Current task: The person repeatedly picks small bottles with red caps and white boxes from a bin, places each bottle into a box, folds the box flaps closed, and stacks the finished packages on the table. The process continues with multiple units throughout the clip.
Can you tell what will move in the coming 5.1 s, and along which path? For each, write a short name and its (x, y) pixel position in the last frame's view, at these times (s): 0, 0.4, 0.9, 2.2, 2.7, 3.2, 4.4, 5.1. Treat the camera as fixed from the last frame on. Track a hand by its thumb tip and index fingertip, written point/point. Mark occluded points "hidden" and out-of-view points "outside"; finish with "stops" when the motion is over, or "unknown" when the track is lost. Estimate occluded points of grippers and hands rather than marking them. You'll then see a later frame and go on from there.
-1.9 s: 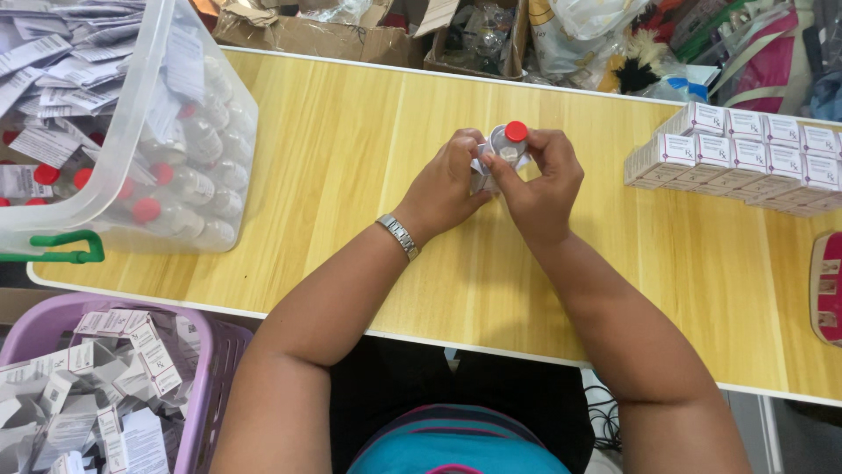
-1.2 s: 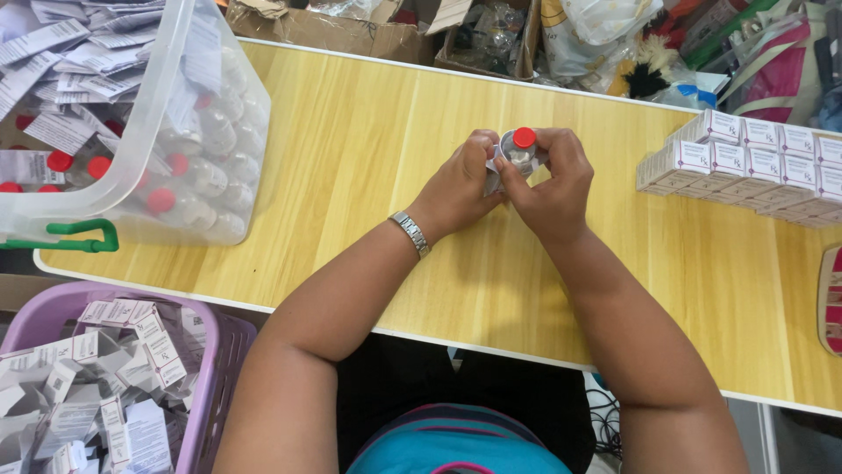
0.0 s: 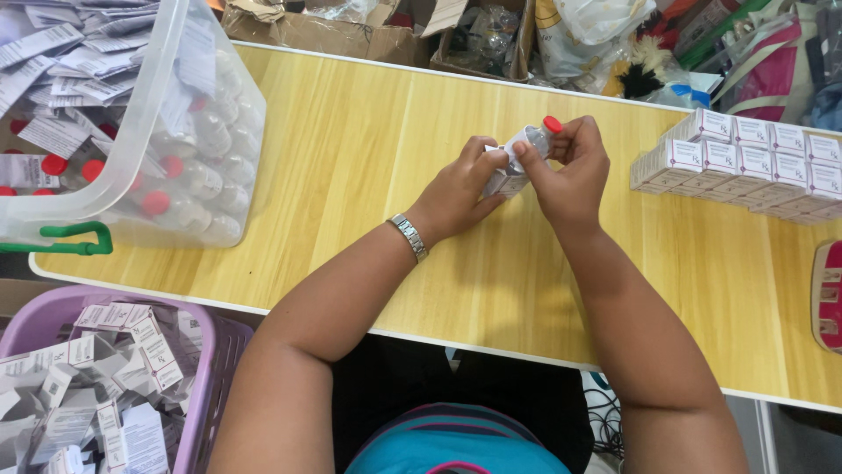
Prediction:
small clear bottle with red cap: (539, 138) (539, 139) (541, 146) (517, 169) (517, 167) (514, 163) (508, 155) (513, 153)
folded white paper leaflet: (520, 142) (520, 141) (520, 148) (504, 162) (502, 160) (499, 154) (496, 146) (499, 152)
left hand: (503, 198)/(503, 157) (502, 198)/(504, 150) (501, 200)/(506, 160) (502, 196)/(495, 148) (502, 192)/(493, 153) (504, 193)/(493, 146) stops
right hand: (518, 146)/(546, 135) (516, 149)/(546, 137) (516, 156)/(528, 133) (493, 173)/(514, 148) (491, 172)/(515, 152) (503, 185)/(518, 137) (507, 181)/(520, 141) (506, 154)/(507, 141)

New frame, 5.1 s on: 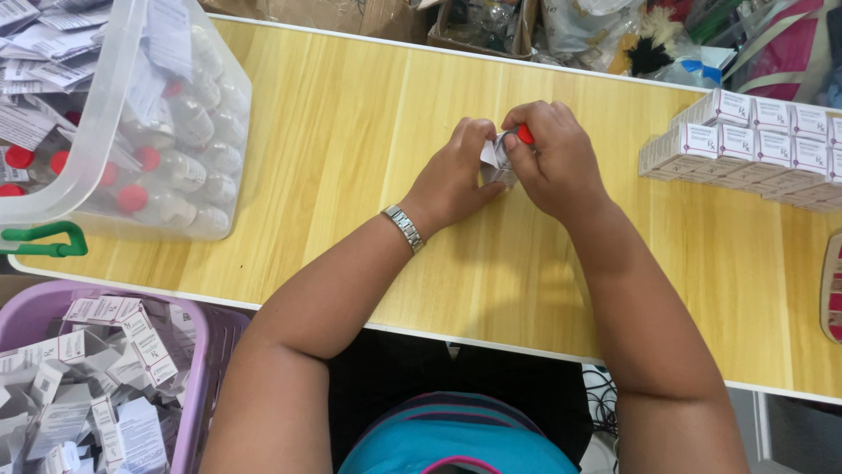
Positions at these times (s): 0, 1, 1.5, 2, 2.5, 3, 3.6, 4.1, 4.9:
small clear bottle with red cap: (517, 141) (528, 170) (511, 151) (511, 152) (513, 157) hidden hidden hidden hidden
small white medicine box: (496, 163) (497, 172) (501, 159) (507, 156) (513, 154) (511, 151) (509, 146) (595, 110) (673, 129)
folded white paper leaflet: (503, 140) (509, 164) hidden hidden hidden hidden hidden hidden hidden
left hand: (503, 186)/(491, 132) (508, 185)/(502, 146) (507, 186)/(484, 125) (496, 185)/(500, 134) (504, 181)/(502, 143) (501, 175)/(495, 132) (500, 173)/(498, 134) (489, 173)/(487, 116) (429, 192)/(441, 155)
right hand: (511, 141)/(512, 127) (513, 186)/(517, 155) (494, 167)/(503, 128) (543, 132)/(532, 119) (533, 145)/(537, 108) (532, 143)/(528, 118) (508, 162)/(508, 143) (606, 111)/(589, 96) (438, 166)/(430, 154)

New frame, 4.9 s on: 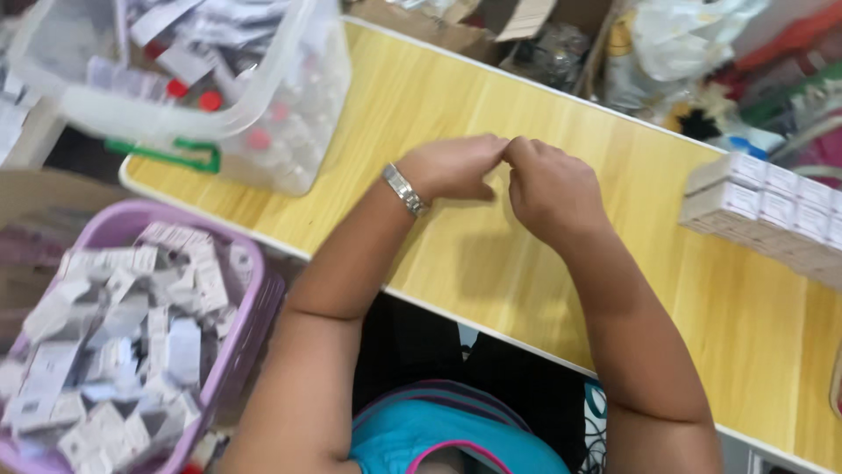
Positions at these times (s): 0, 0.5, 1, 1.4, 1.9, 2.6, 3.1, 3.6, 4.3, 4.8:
folded white paper leaflet: hidden hidden (243, 18) (444, 204) (434, 225) (428, 231) (443, 220) stops
small clear bottle with red cap: hidden hidden hidden hidden hidden (205, 89) (433, 171) (430, 183) (441, 170) (441, 170)
small white medicine box: hidden hidden hidden hidden hidden hidden hidden hidden (217, 272) (345, 216)
left hand: (495, 190)/(513, 159) (198, 10)/(181, 1) (229, 13)/(216, 17) (411, 186)/(407, 142) (202, 129)/(223, 109) (210, 63)/(204, 51) (449, 150)/(438, 147) (442, 194)/(430, 153) (230, 277)/(193, 253) (360, 239)/(285, 143)
right hand: (514, 166)/(509, 154) (407, 237)/(399, 225) (406, 215)/(394, 195) (437, 202)/(434, 185) (427, 213)/(426, 176) (420, 220)/(421, 198) (471, 161)/(466, 156) (451, 189)/(457, 167) (275, 340)/(276, 329) (449, 224)/(455, 159)

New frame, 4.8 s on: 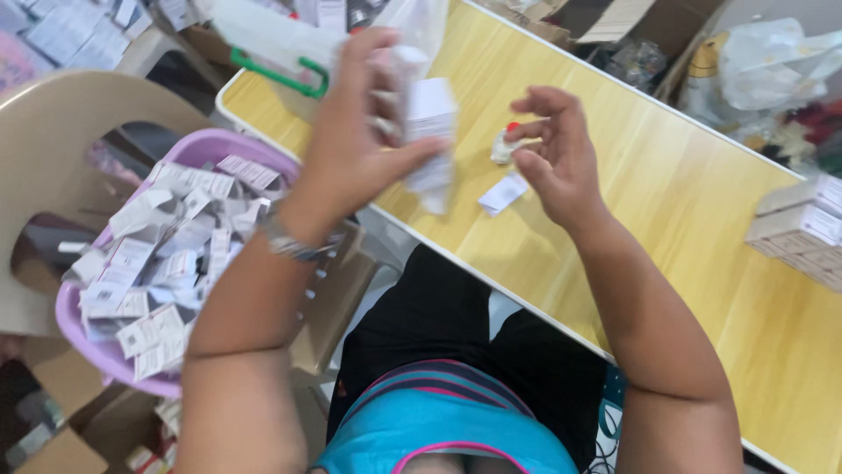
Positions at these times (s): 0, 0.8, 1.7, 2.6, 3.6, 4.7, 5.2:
folded white paper leaflet: (503, 194) (503, 194) (503, 194) (503, 194) (503, 194) (503, 194) (477, 184)
small white medicine box: (425, 128) (644, 99) (652, 87) (685, 100) (658, 148) (651, 120) (674, 176)
left hand: (434, 153)/(388, 48) (652, 115)/(618, 40) (634, 123)/(642, 57) (660, 130)/(678, 77) (647, 168)/(657, 137) (635, 150)/(650, 108) (655, 203)/(672, 153)
right hand: (514, 155)/(528, 100) (673, 143)/(663, 118) (644, 155)/(689, 129) (665, 148)/(688, 138) (657, 166)/(680, 121) (660, 140)/(672, 112) (491, 191)/(489, 170)

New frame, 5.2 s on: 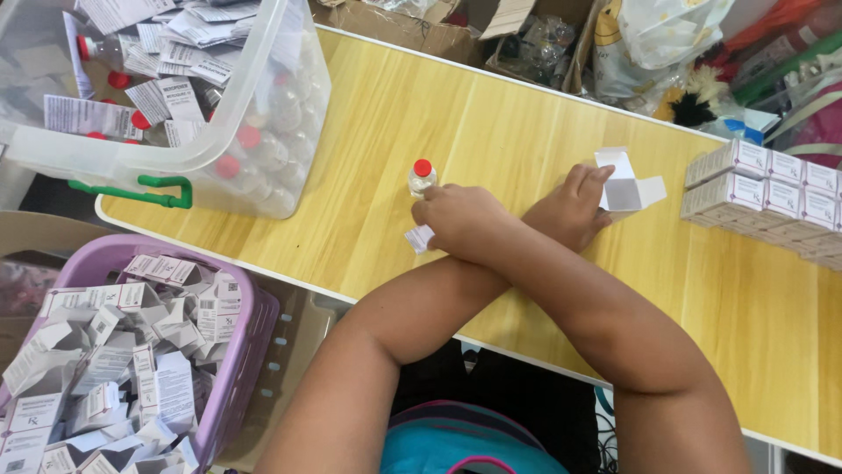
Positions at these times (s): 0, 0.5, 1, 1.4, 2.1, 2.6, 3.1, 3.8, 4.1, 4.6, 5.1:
folded white paper leaflet: (421, 237) (402, 119) (398, 162) (604, 137) (595, 128) (605, 119) (595, 115) (585, 142) (582, 143) (592, 146) (588, 147)
small clear bottle with red cap: (422, 179) (422, 179) (408, 182) (608, 149) (590, 152) (588, 147) (595, 134) (592, 139) (591, 142) (595, 144) (596, 147)
small white medicine box: (618, 192) (620, 192) (608, 182) (580, 173) (582, 157) (575, 162) (569, 146) (559, 145) (559, 145) (561, 135) (567, 140)
left hand: (606, 221)/(611, 170) (608, 217)/(612, 167) (595, 202)/(604, 151) (570, 190)/(581, 140) (585, 177)/(580, 133) (581, 172)/(583, 130) (584, 164)/(570, 113) (577, 160)/(568, 126) (575, 162)/(562, 132) (566, 157)/(568, 127) (574, 165)/(575, 129)
right hand: (434, 249)/(427, 226) (420, 126)/(401, 107) (402, 170)/(391, 150) (606, 140)/(612, 108) (615, 130)/(605, 118) (615, 135)/(618, 103) (592, 149)/(604, 114) (594, 157)/(599, 120) (595, 154)/(598, 129) (610, 158)/(605, 121) (601, 163)/(609, 117)

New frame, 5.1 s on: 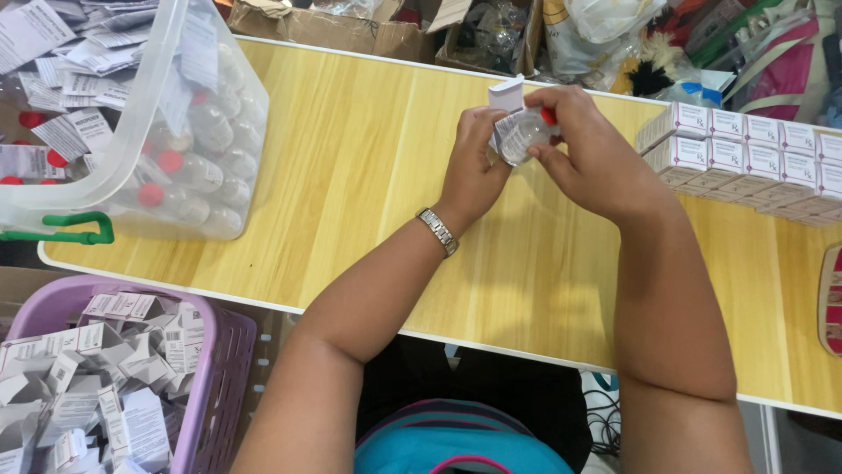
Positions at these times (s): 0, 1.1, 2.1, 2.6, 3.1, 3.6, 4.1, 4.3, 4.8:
folded white paper leaflet: (516, 132) (502, 115) (518, 106) (530, 107) (498, 123) stops
small clear bottle with red cap: (529, 130) (507, 113) (531, 94) (539, 99) (513, 114) (516, 118) (516, 122) stops
small white medicine box: (504, 126) (510, 172) (497, 121) (506, 123) (494, 143) (499, 147) (496, 142) stops
left hand: (515, 150)/(509, 114) (522, 140)/(504, 107) (520, 137)/(510, 82) (525, 147)/(521, 91) (516, 155)/(494, 80) (525, 160)/(502, 85) (511, 148)/(498, 88) (506, 146)/(489, 82) (505, 150)/(489, 115)
right hand: (533, 147)/(532, 99) (522, 123)/(542, 82) (529, 105)/(556, 73) (518, 109)/(541, 94) (500, 136)/(513, 91) (504, 141)/(515, 108) (505, 143)/(522, 102) (501, 145)/(514, 105) (498, 141)/(517, 113)

